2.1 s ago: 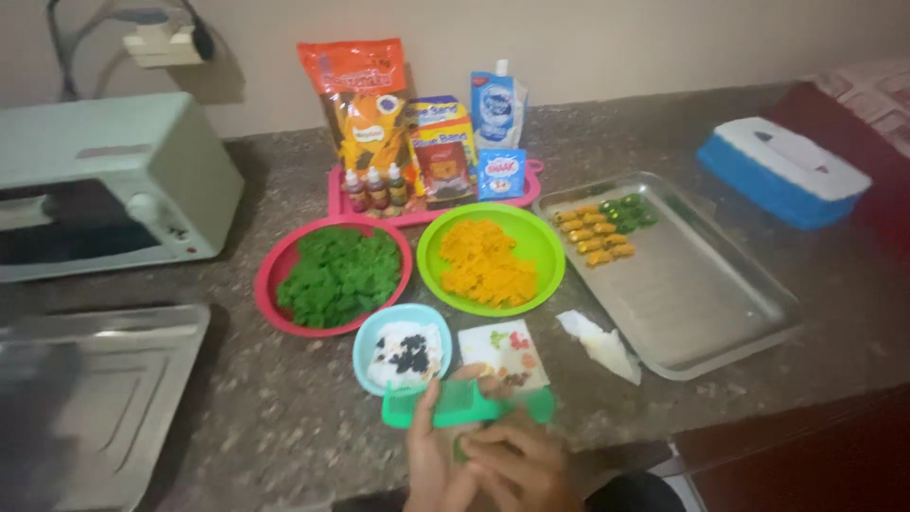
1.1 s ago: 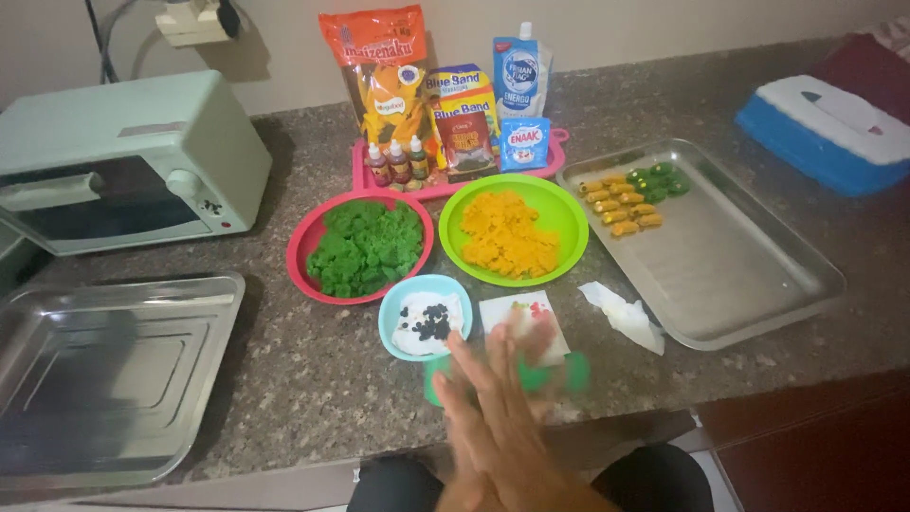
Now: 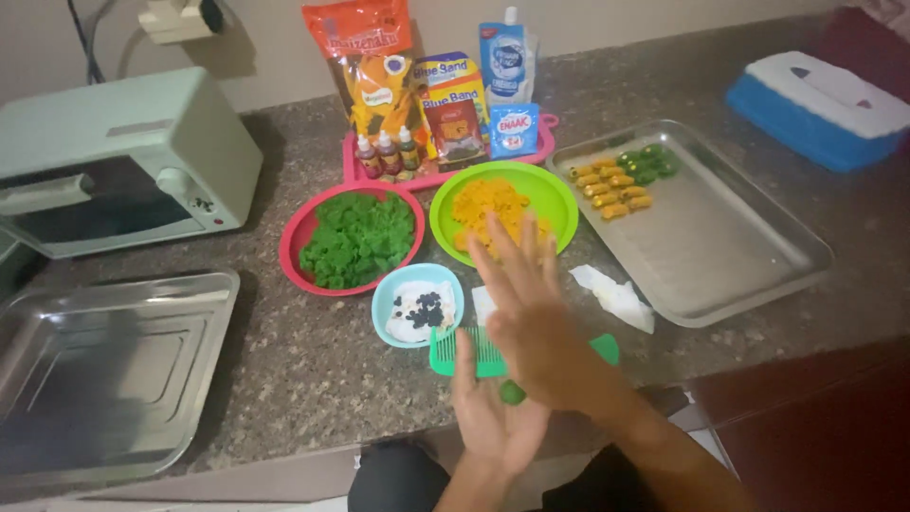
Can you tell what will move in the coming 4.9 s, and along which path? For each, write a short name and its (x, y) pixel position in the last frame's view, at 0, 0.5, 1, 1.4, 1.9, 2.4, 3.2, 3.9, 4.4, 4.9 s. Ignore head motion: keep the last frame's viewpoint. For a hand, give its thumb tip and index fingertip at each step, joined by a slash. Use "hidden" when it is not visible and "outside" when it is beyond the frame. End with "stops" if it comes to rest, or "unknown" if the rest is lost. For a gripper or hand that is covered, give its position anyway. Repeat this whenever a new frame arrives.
green plastic comb: (520, 353) (520, 341) (533, 346) (535, 321) (501, 324) (483, 324) (492, 326) (492, 330) (505, 333) (499, 328)
small piece of green dough: (512, 393) hidden hidden hidden hidden (467, 362) (466, 366) hidden hidden hidden
left hand: (462, 330)/(520, 296) (443, 319)/(498, 272) (464, 322)/(503, 267) (461, 300)/(490, 251) (444, 300)/(499, 266) (415, 302)/(480, 270) (438, 299)/(496, 274) (436, 323)/(474, 302) (441, 324)/(469, 300) (431, 319)/(476, 271)
right hand: (481, 317)/(467, 244) (460, 320)/(479, 261) (460, 370)/(446, 281) (480, 319)/(472, 237) (420, 313)/(443, 260) (482, 367)/(464, 352) (482, 370)/(475, 361) (443, 310)/(460, 263) (462, 297)/(480, 245) (461, 291)/(462, 236)

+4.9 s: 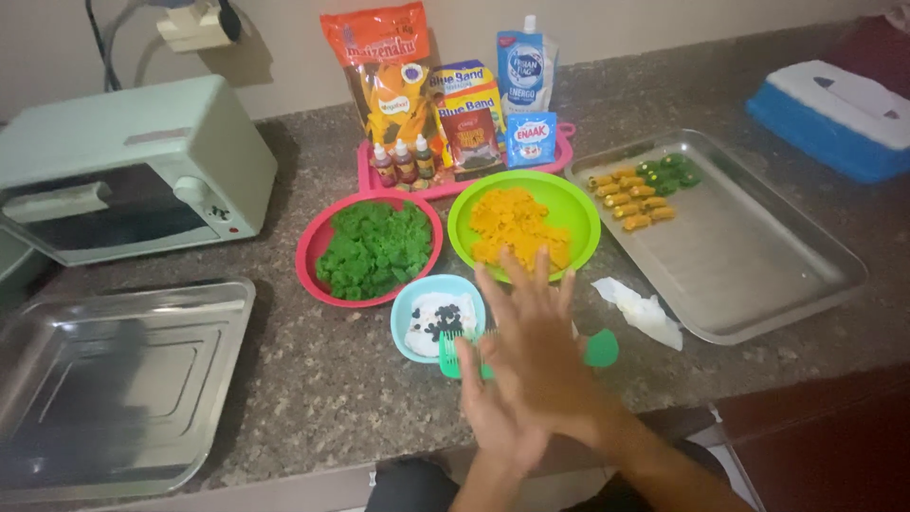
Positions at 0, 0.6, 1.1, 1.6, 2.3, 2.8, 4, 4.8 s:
green plastic comb: (528, 351) (533, 360) (533, 366) (549, 369) (527, 360) (523, 361) (521, 361) (538, 373)
small piece of green dough: hidden (526, 398) hidden hidden hidden (503, 365) (509, 362) hidden
left hand: (458, 340)/(503, 291) (462, 352)/(508, 312) (471, 360)/(497, 294) (503, 361)/(532, 317) (477, 340)/(514, 294) (475, 345)/(520, 297) (484, 336)/(537, 304) (502, 350)/(548, 313)
right hand: (491, 314)/(492, 255) (504, 296)/(519, 239) (507, 347)/(511, 279) (532, 325)/(538, 238) (508, 361)/(503, 343) (507, 374)/(503, 360) (512, 376)/(511, 346) (508, 317)/(494, 290)

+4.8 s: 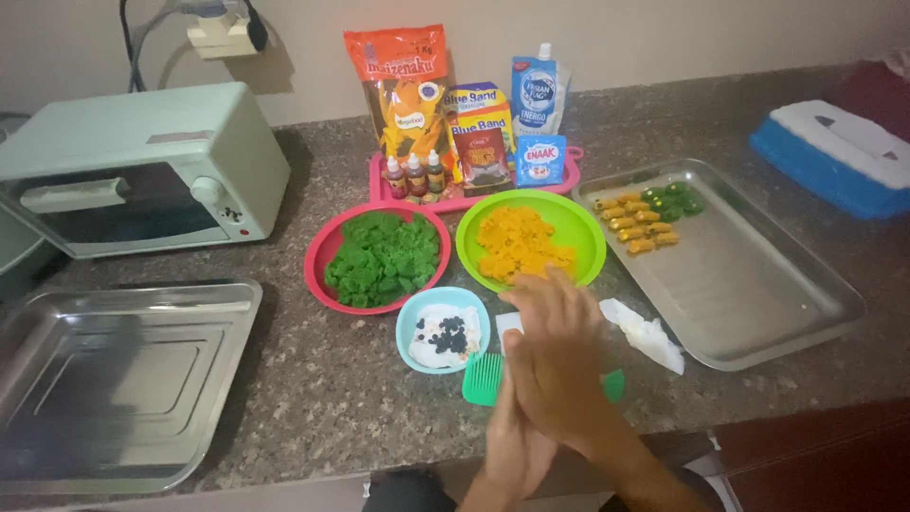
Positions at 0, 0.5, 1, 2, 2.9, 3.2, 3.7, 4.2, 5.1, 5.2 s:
green plastic comb: (543, 384) (537, 385) (524, 371) (521, 372) (533, 373) (530, 371) (531, 373) (535, 376) (547, 378) (544, 377)
small piece of green dough: hidden hidden (514, 357) (515, 369) (521, 368) (525, 367) (525, 370) stops
left hand: (509, 359)/(554, 325) (510, 357)/(563, 332) (489, 345)/(540, 315) (488, 343)/(539, 310) (482, 348)/(541, 318) (491, 342)/(543, 310) (498, 342)/(553, 312) stops
right hand: (518, 326)/(504, 299) (531, 285)/(523, 285) (515, 369)/(518, 344) (531, 378)/(537, 358) (512, 367)/(513, 361) (540, 373)/(548, 358) (540, 381)/(555, 361) (528, 385)/(540, 360) (520, 377)/(530, 369) (518, 382)/(531, 360)

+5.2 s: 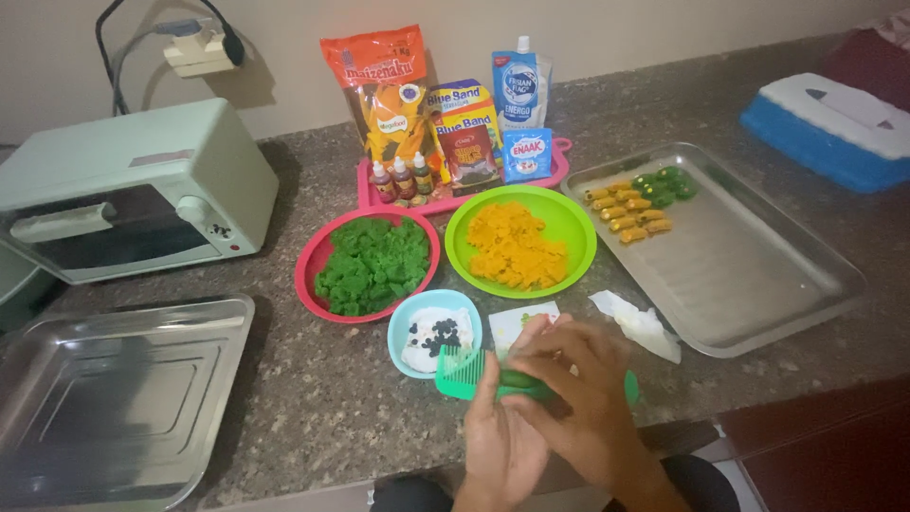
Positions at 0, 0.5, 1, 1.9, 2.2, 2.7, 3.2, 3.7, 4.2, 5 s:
green plastic comb: (535, 380) (523, 379) (536, 384) (526, 407) (526, 408) (525, 410) (524, 417) (522, 419) (521, 421) (496, 417)
small piece of green dough: (518, 380) (517, 376) (528, 381) (507, 402) (508, 404) (505, 407) (505, 412) (502, 414) (502, 416) (478, 413)
left hand: (489, 352)/(542, 317) (488, 348)/(538, 315) (502, 355)/(554, 321) (480, 383)/(534, 364) (483, 387)/(534, 370) (487, 387)/(533, 375) (485, 392)/(530, 378) (482, 394)/(524, 377) (483, 395)/(527, 381) (454, 394)/(499, 376)
right hand: (507, 388)/(518, 364) (516, 381)/(530, 365) (524, 395)/(535, 365) (629, 347)/(618, 357) (612, 352)/(647, 377) (658, 358)/(664, 387) (635, 344)/(644, 389) (664, 377)/(656, 403) (588, 376)/(643, 390) (643, 341)/(643, 391)

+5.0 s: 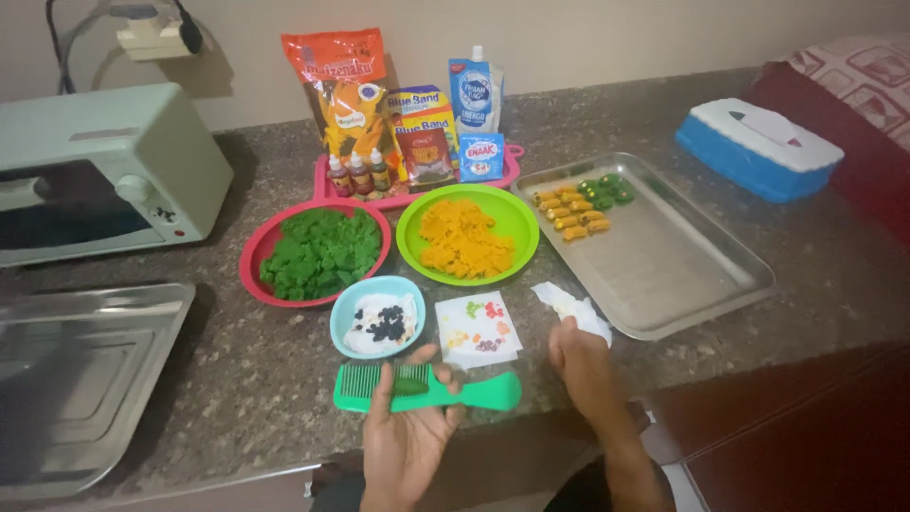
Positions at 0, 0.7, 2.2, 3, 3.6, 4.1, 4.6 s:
right hand: (568, 318)/(568, 366) (496, 342)/(488, 337) (383, 403)/(380, 388) (498, 340)/(490, 336) (497, 348)/(494, 347) (417, 372)/(420, 374) (389, 375)/(386, 382)

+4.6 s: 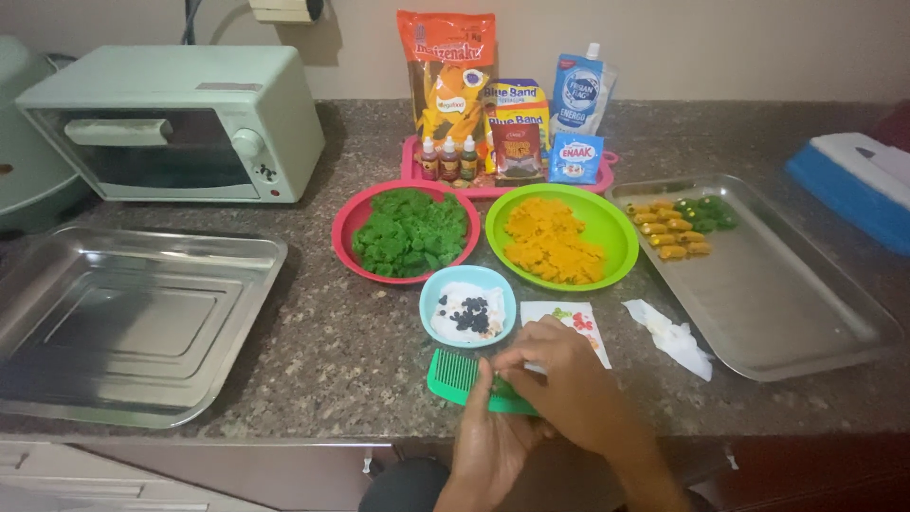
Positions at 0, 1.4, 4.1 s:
left hand: (483, 362)/(529, 366) (474, 361)/(521, 342) (471, 376)/(525, 353)
right hand: (500, 366)/(495, 372) (513, 401)/(515, 368) (668, 172)/(660, 163)

